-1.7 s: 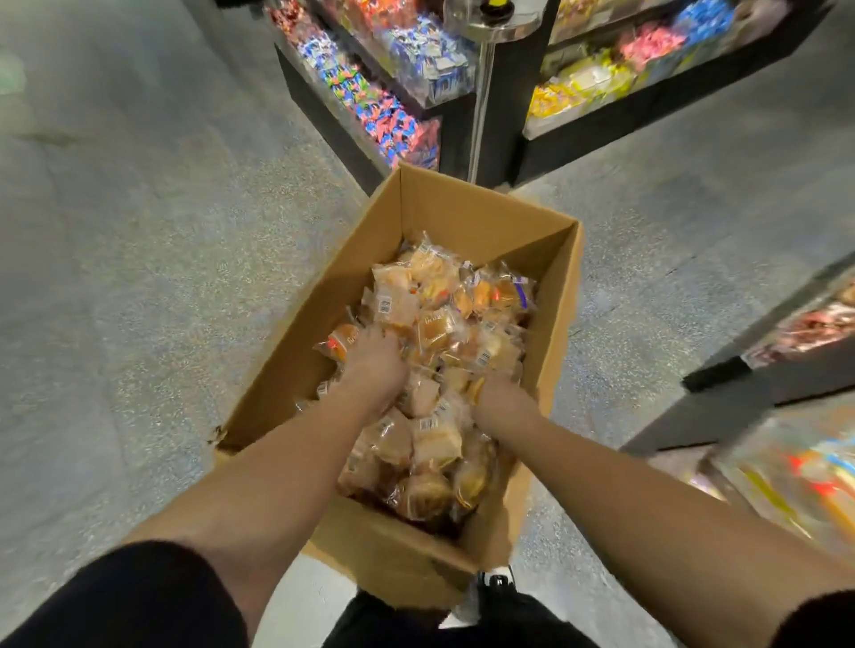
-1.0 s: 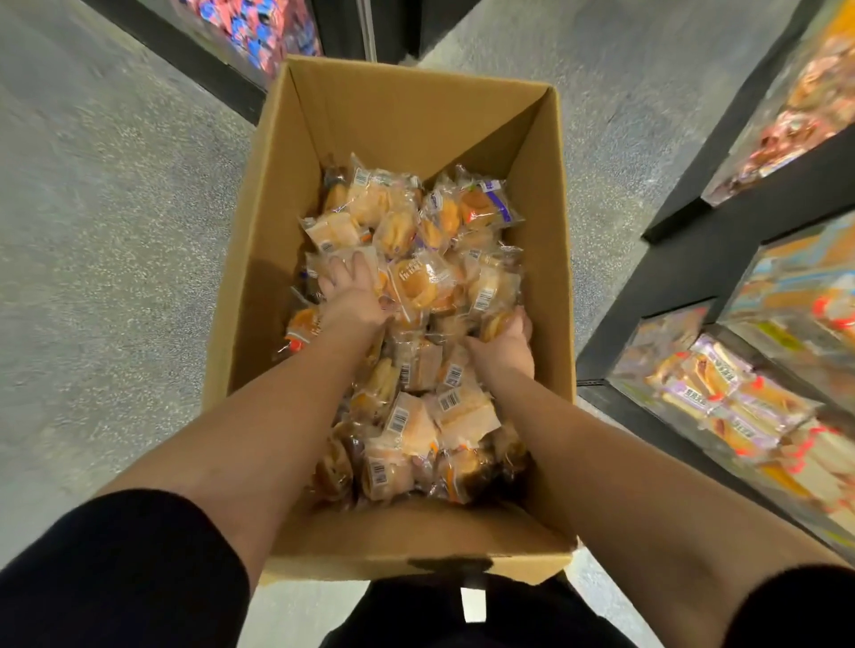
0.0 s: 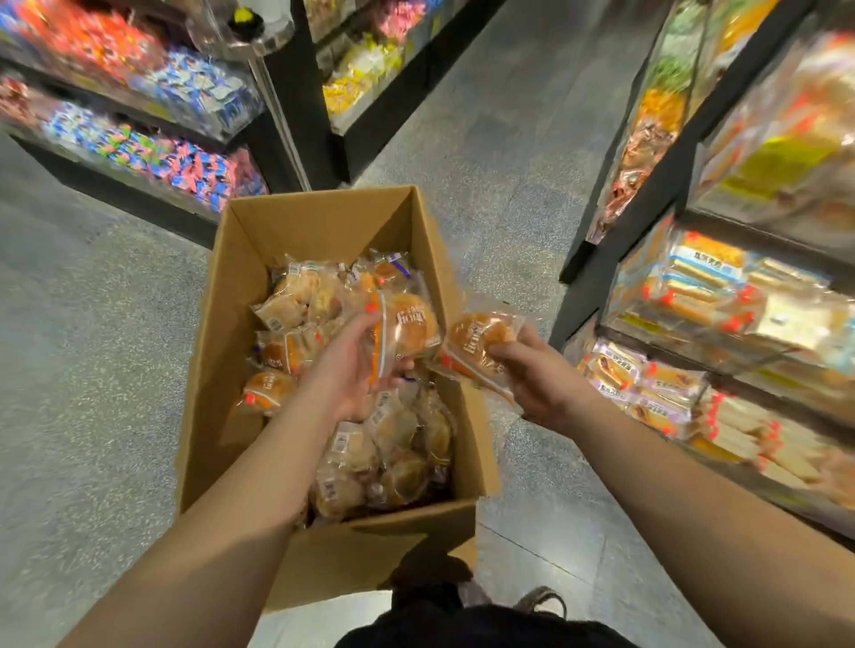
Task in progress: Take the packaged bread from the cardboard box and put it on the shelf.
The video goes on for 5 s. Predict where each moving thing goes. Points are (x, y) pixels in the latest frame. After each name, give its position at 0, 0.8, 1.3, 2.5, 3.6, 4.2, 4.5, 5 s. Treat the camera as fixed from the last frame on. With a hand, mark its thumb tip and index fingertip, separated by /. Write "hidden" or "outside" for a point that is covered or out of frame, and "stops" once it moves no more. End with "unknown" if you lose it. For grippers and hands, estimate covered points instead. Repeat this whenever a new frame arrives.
round bun in clear wrapper: (405, 327) outside outside outside outside outside outside outside
round bun in clear wrapper: (478, 345) outside outside outside outside outside outside outside
left hand: (381, 311)/(397, 315) outside outside outside outside outside outside outside
right hand: (487, 359)/(483, 333) outside outside outside outside outside outside outside

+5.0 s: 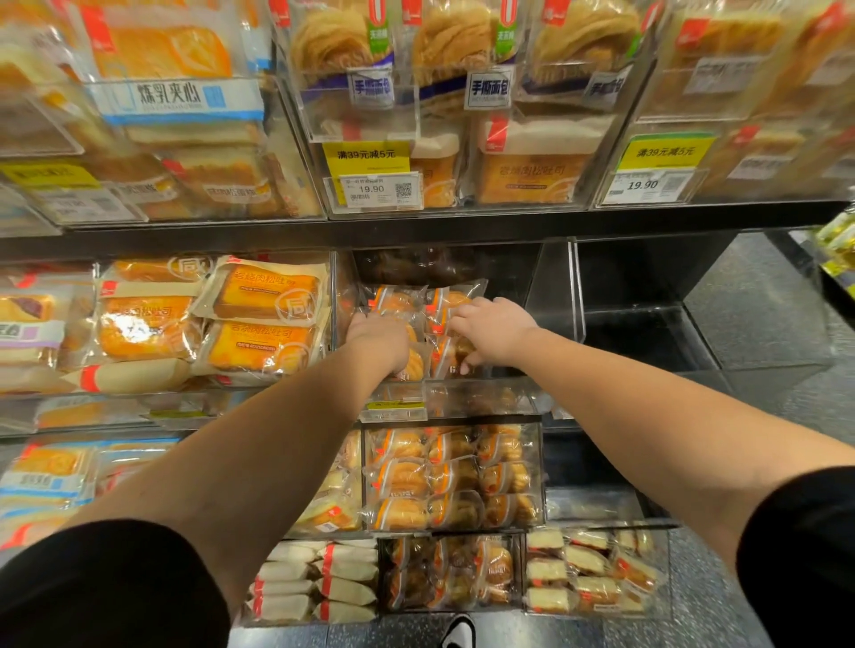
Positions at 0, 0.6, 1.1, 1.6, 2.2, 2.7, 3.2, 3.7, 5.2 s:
round bun in clear wrapper: (406, 361) (403, 364) (395, 379) stops
round bun in clear wrapper: (453, 355) (454, 360) (459, 378) stops
left hand: (385, 355)/(389, 330) (384, 349)/(391, 322) (329, 398)/(328, 389) outside outside outside outside outside outside
right hand: (462, 360)/(446, 324) (471, 354)/(469, 316) (402, 373)/(418, 340) outside outside outside outside outside outside

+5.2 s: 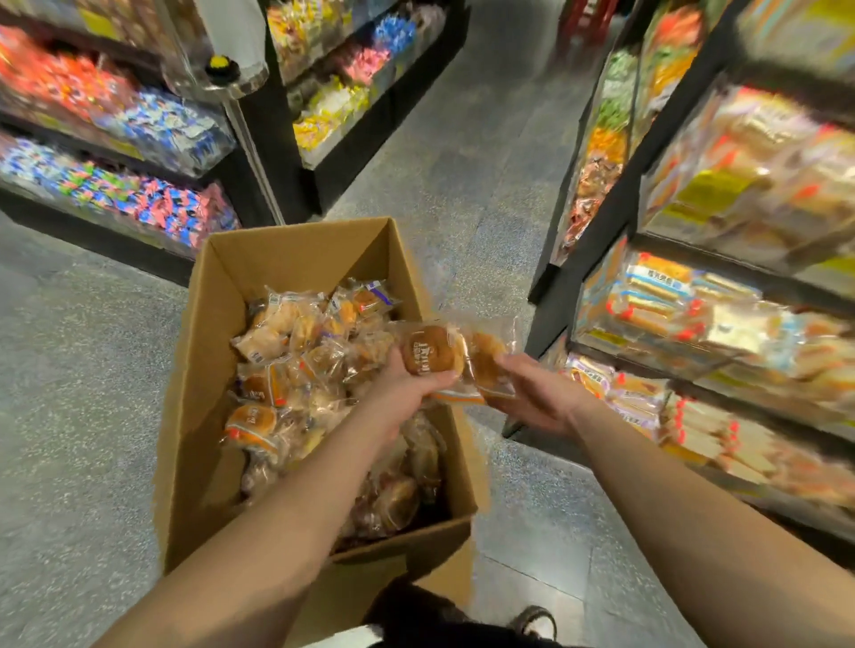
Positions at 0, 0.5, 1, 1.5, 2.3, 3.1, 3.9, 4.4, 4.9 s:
round bun in clear wrapper: (430, 353) (789, 430) outside outside outside outside outside outside outside
round bun in clear wrapper: (488, 361) outside outside outside outside outside outside outside outside
left hand: (465, 378)/(426, 347) (783, 442)/(786, 433) outside outside outside outside outside outside outside
right hand: (480, 362)/(470, 360) (825, 462)/(820, 440) outside outside outside outside outside outside outside

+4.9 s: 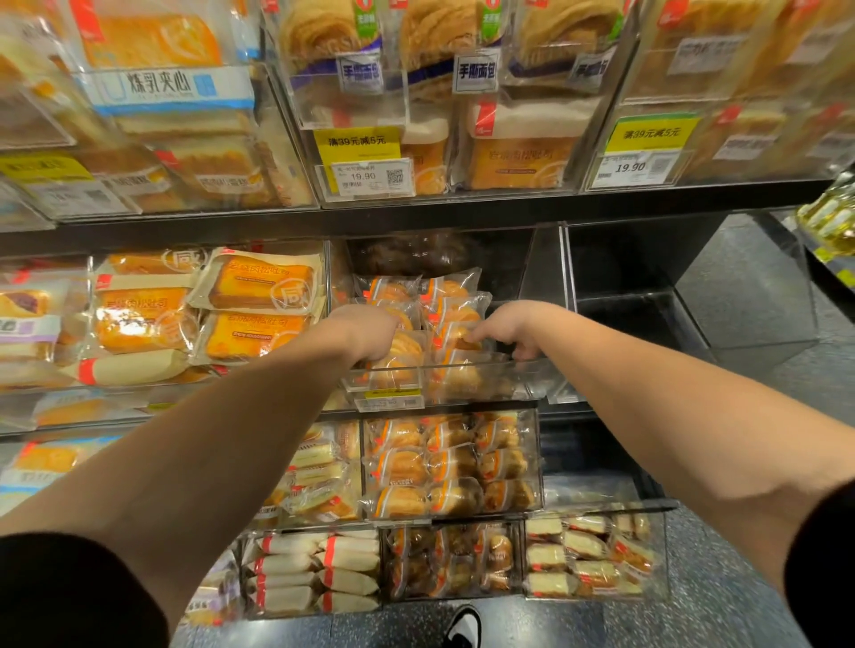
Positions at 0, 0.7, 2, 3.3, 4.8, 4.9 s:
left hand: (372, 332)/(390, 325) (375, 332)/(379, 326) outside outside outside outside
right hand: (468, 342)/(485, 330) (464, 339)/(479, 327) outside outside outside outside

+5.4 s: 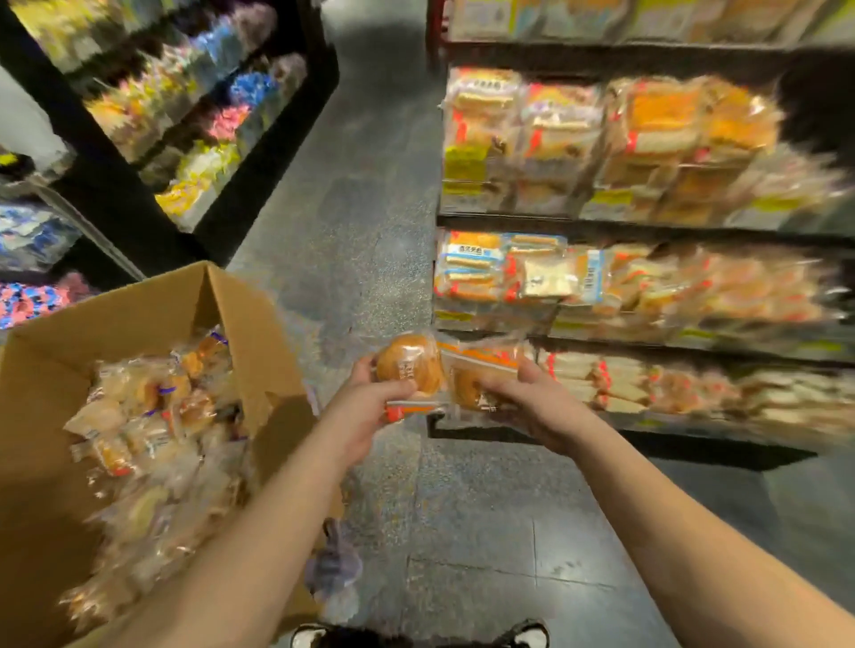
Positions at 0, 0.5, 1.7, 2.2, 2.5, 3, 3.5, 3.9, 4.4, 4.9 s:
round bun in clear wrapper: (409, 367) (751, 317) outside (849, 123) (851, 134) (828, 146) (826, 150) (829, 147) (854, 136) outside
round bun in clear wrapper: (481, 377) (815, 361) outside outside outside (837, 152) (826, 158) (828, 154) stops
left hand: (417, 390)/(398, 356) (803, 307)/(694, 291) outside/(831, 127) (849, 120)/(834, 124) (852, 130)/(841, 132) (839, 137)/(798, 146) (843, 138)/(788, 151) (841, 142)/(795, 150) (852, 137)/(838, 135) outside
right hand: (477, 385)/(482, 364) (828, 365)/(808, 354) outside outside outside (831, 158)/(833, 152) (831, 163)/(820, 161) outside/(843, 150) outside/(852, 122) outside

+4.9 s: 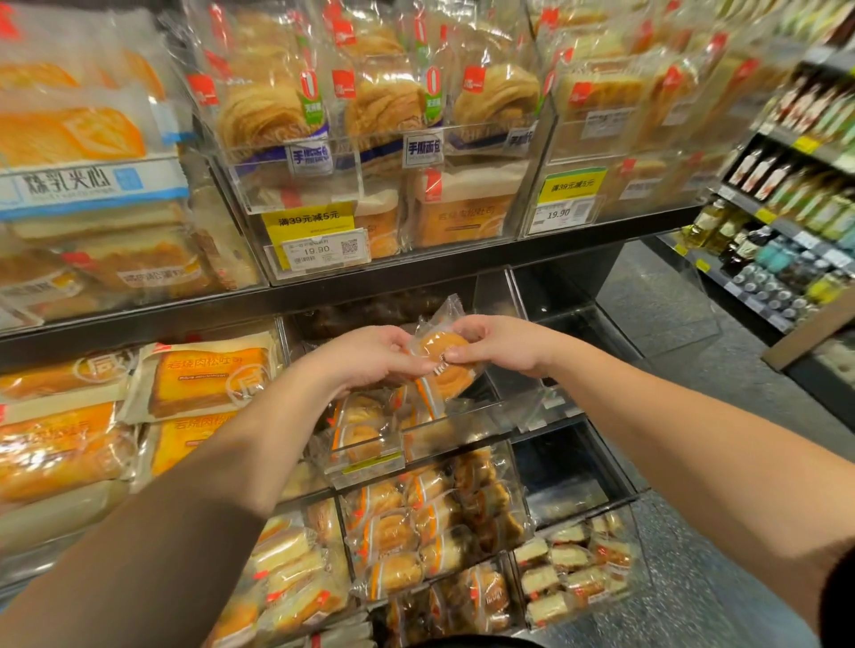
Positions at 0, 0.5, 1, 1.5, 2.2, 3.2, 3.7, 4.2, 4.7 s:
round bun in clear wrapper: (445, 362) (463, 365) (490, 347) (466, 352) (461, 353) (463, 354) (445, 386) (445, 386) hidden
left hand: (441, 369)/(434, 361) (454, 362)/(447, 334) (428, 377)/(420, 362) (422, 389)/(406, 350) (417, 387)/(409, 350) (434, 361)/(417, 355) (365, 448)/(366, 434) outside unknown
right hand: (442, 357)/(434, 344) (467, 375)/(450, 338) (477, 338)/(487, 333) (463, 342)/(463, 338) (470, 356)/(444, 330) (478, 334)/(465, 320) (480, 440)/(493, 405) outside outside

